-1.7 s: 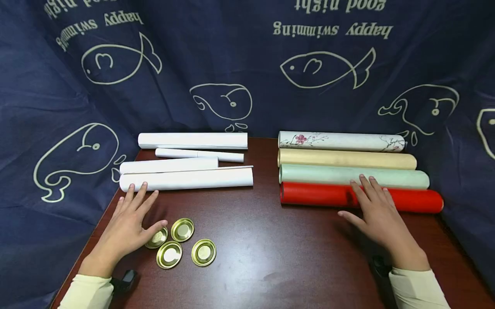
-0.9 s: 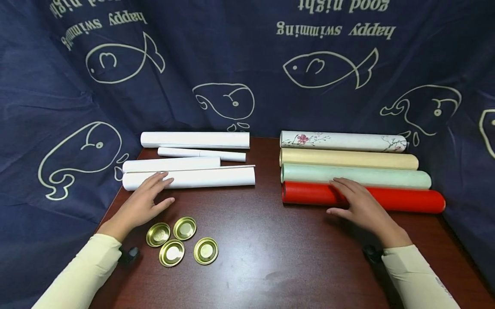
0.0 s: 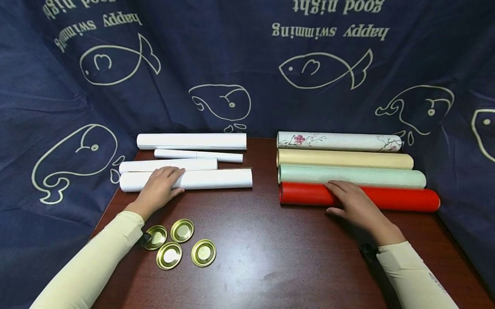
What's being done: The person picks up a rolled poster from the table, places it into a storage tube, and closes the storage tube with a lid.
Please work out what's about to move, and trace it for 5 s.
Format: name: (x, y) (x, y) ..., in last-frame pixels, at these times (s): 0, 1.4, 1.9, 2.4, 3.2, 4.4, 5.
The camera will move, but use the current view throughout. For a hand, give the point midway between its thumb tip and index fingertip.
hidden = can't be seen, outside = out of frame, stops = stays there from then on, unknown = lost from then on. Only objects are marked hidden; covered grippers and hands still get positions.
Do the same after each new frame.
large white rolled poster: (186, 179) (184, 188) (188, 191) (193, 195) (199, 197) (208, 200) (214, 202)
red storage tube: (360, 197) (361, 211) (359, 211) (357, 212) (355, 215) (351, 215) (348, 215)
left hand: (187, 180) (184, 189) (186, 192) (191, 196) (197, 199) (211, 201) (219, 202)
right hand: (330, 197) (327, 208) (328, 207) (326, 209) (323, 213) (319, 212) (315, 213)

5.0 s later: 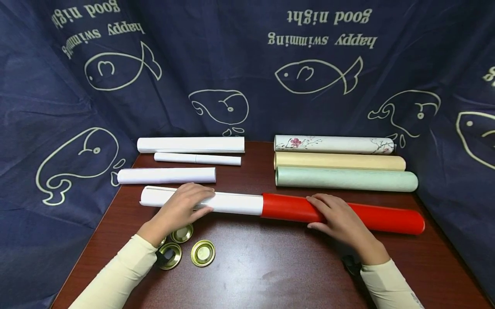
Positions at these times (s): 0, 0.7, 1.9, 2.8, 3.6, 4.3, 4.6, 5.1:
large white rolled poster: (213, 202) (221, 204) (239, 208) (246, 209) stops
red storage tube: (343, 214) (342, 214) (338, 216) (334, 218) stops
left hand: (218, 203) (226, 205) (244, 210) (254, 210) (243, 210) (204, 206) stops
right hand: (311, 212) (310, 213) (306, 216) stops

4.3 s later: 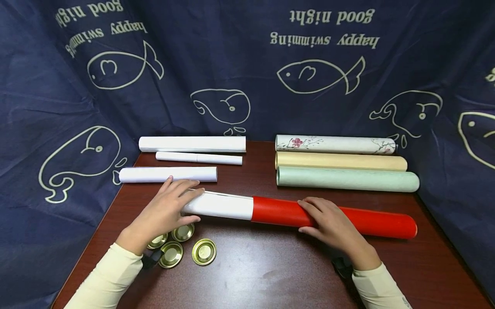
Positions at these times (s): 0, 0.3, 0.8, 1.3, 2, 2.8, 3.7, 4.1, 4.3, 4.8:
left hand: (206, 205) (203, 203) (204, 203) (205, 203) (210, 205) (221, 205) (229, 205) (236, 207) (239, 208) (246, 209)

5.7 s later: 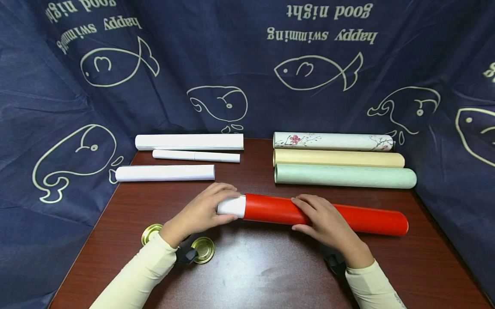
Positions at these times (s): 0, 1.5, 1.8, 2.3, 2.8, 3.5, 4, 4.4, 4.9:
left hand: (243, 207) (236, 207) (242, 207) (244, 207) (247, 208) (248, 211) (228, 205) (220, 220) (217, 248)

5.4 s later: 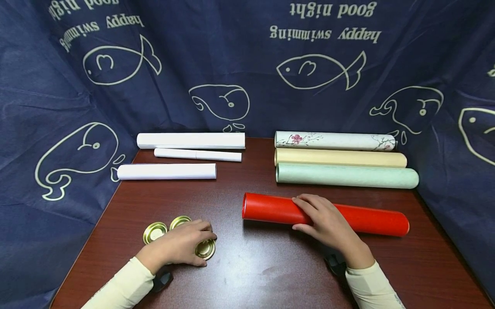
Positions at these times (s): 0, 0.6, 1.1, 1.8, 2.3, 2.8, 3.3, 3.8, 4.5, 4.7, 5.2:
red storage tube: (326, 215) (324, 216) (324, 215) (322, 216) (325, 216) (347, 204) (356, 198) stops
gold metal lid: (204, 248) (225, 220) (236, 209) (242, 209) (245, 212) (269, 200) (279, 195) stops
left hand: (215, 252) (235, 221) (243, 210) (249, 210) (253, 211) (243, 206) (222, 197) (199, 185) (182, 173) stops
right hand: (298, 213) (297, 214) (297, 216) (295, 216) (298, 217) (318, 203) (327, 196) (341, 182) (338, 173) stops

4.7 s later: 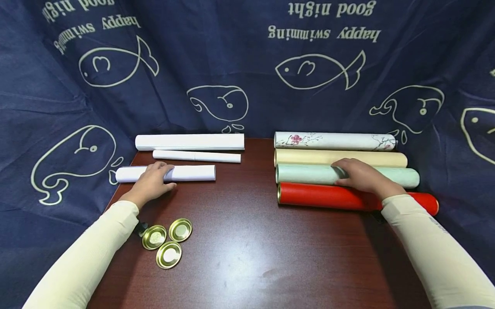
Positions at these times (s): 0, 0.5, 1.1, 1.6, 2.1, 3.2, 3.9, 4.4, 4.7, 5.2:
short lavender-white rolled poster: (166, 173) (165, 174) (166, 175) (165, 176) (165, 179) (151, 185) (151, 191) (164, 189) (175, 188) (190, 194)
mint green storage tube: (347, 176) (346, 175) (346, 174) (346, 173) (346, 173) (351, 165) (376, 193) (361, 204) (355, 201) (346, 202)
left hand: (178, 176) (178, 174) (181, 173) (182, 175) (178, 177) (168, 183) (166, 188) (179, 186) (189, 187) (202, 193)
right hand: (338, 175) (335, 175) (333, 173) (331, 172) (330, 173) (334, 165) (355, 189) (347, 203) (341, 201) (329, 198)

